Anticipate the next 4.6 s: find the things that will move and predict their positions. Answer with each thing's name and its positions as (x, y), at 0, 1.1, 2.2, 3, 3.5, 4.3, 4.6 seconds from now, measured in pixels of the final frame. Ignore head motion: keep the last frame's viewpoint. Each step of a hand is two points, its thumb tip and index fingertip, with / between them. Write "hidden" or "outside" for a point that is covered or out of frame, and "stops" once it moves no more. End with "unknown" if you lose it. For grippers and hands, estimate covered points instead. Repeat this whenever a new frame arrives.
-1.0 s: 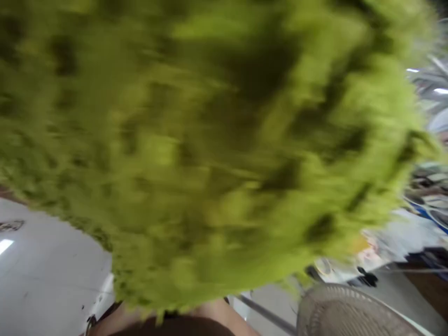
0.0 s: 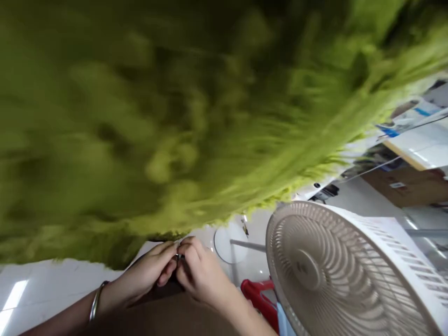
metal bobbin case: (178, 257) hidden hidden (83, 279) (77, 307) (72, 323) (73, 328)
left hand: (178, 242)/(173, 261) (95, 270)/(87, 297) (100, 271)/(106, 282) (81, 286)/(92, 280) (72, 308)/(90, 299) (71, 325)/(81, 322) (72, 330)/(80, 326)
right hand: (182, 265)/(175, 256) (89, 298)/(84, 290) (96, 294)/(96, 280) (85, 298)/(91, 282) (78, 318)/(82, 296) outside/(74, 323) outside/(78, 328)

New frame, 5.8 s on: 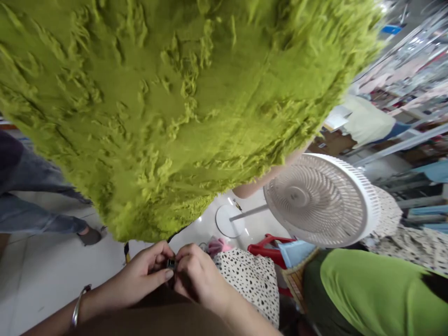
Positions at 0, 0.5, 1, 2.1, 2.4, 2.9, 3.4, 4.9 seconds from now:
metal bobbin case: (170, 264) (165, 261) (168, 263) (149, 256) (155, 257) hidden hidden (350, 263)
small round metal bobbin: hidden hidden hidden (171, 281) (180, 281) (201, 275) (229, 281) (369, 271)
left hand: (173, 270)/(171, 264) (166, 268)/(165, 263) (166, 268)/(168, 264) (151, 248)/(159, 253) (157, 252)/(164, 255) (179, 257)/(176, 268) (222, 267)/(220, 273) (376, 272)/(357, 273)
right hand: (176, 278)/(177, 274) (171, 273)/(169, 267) (174, 274)/(175, 259) (173, 283)/(170, 282) (180, 277)/(179, 281) (206, 269)/(198, 276) (237, 276)/(229, 286) (384, 279)/(392, 283)

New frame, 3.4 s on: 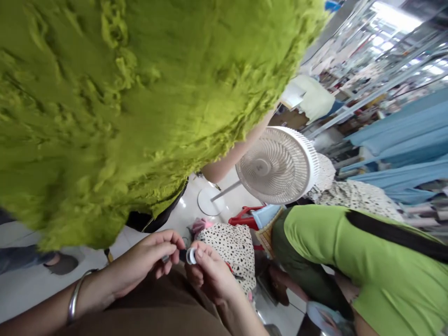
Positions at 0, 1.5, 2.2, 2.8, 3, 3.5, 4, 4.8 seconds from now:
metal bobbin case: hidden (290, 215) (278, 221) (287, 222) (287, 219) hidden hidden hidden
small round metal bobbin: (191, 256) (302, 218) (294, 224) (297, 225) (296, 220) (294, 213) (291, 208) (274, 190)
left hand: (182, 245)/(182, 251) (306, 218)/(295, 221) (286, 227)/(287, 225) (297, 227)/(296, 226) (295, 222)/(298, 219) (289, 214)/(297, 211) (282, 209)/(294, 206) (279, 186)/(268, 189)
right hand: (197, 250)/(193, 260) (312, 221)/(316, 223) (307, 227)/(308, 225) (323, 230)/(328, 233) (319, 222)/(316, 225) (303, 211)/(301, 214) (300, 203)/(297, 206) (295, 201)/(296, 207)

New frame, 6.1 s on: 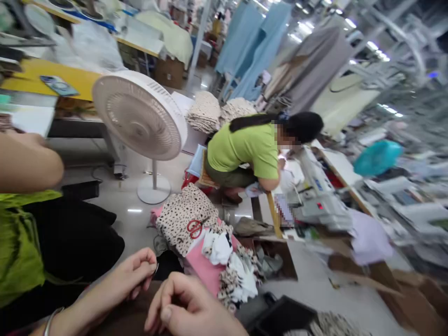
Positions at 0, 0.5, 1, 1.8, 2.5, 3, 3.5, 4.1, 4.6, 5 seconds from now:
left hand: (161, 262)/(154, 270) outside/(197, 333) (266, 316)/(254, 313) (256, 277)/(243, 276) (288, 239)/(285, 237) (311, 240)/(306, 235) (347, 323)/outside (325, 295)/(325, 307) (314, 270)/(312, 273) (341, 277)/(335, 286)
right hand: (161, 313)/(168, 317) outside outside (307, 295)/(308, 300) unknown

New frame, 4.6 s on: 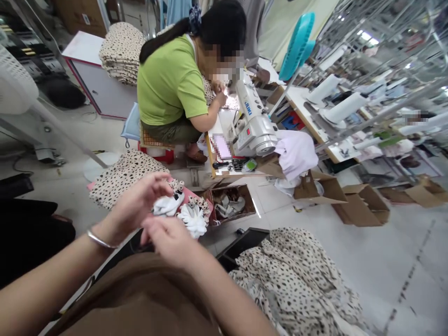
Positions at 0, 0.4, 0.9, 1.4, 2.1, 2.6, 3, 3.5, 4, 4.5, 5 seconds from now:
left hand: (157, 182)/(169, 188) (143, 172)/(144, 187) (157, 191)/(151, 217) (162, 225)/(158, 251) (133, 280)/(121, 319) (116, 305)/(128, 300) (52, 305)/(79, 317) outside outside outside outside
right hand: (145, 216)/(143, 241) (143, 218)/(136, 244) (181, 186)/(167, 202) (203, 141)/(187, 160) (158, 209)/(145, 225) (105, 265)/(121, 289) unknown

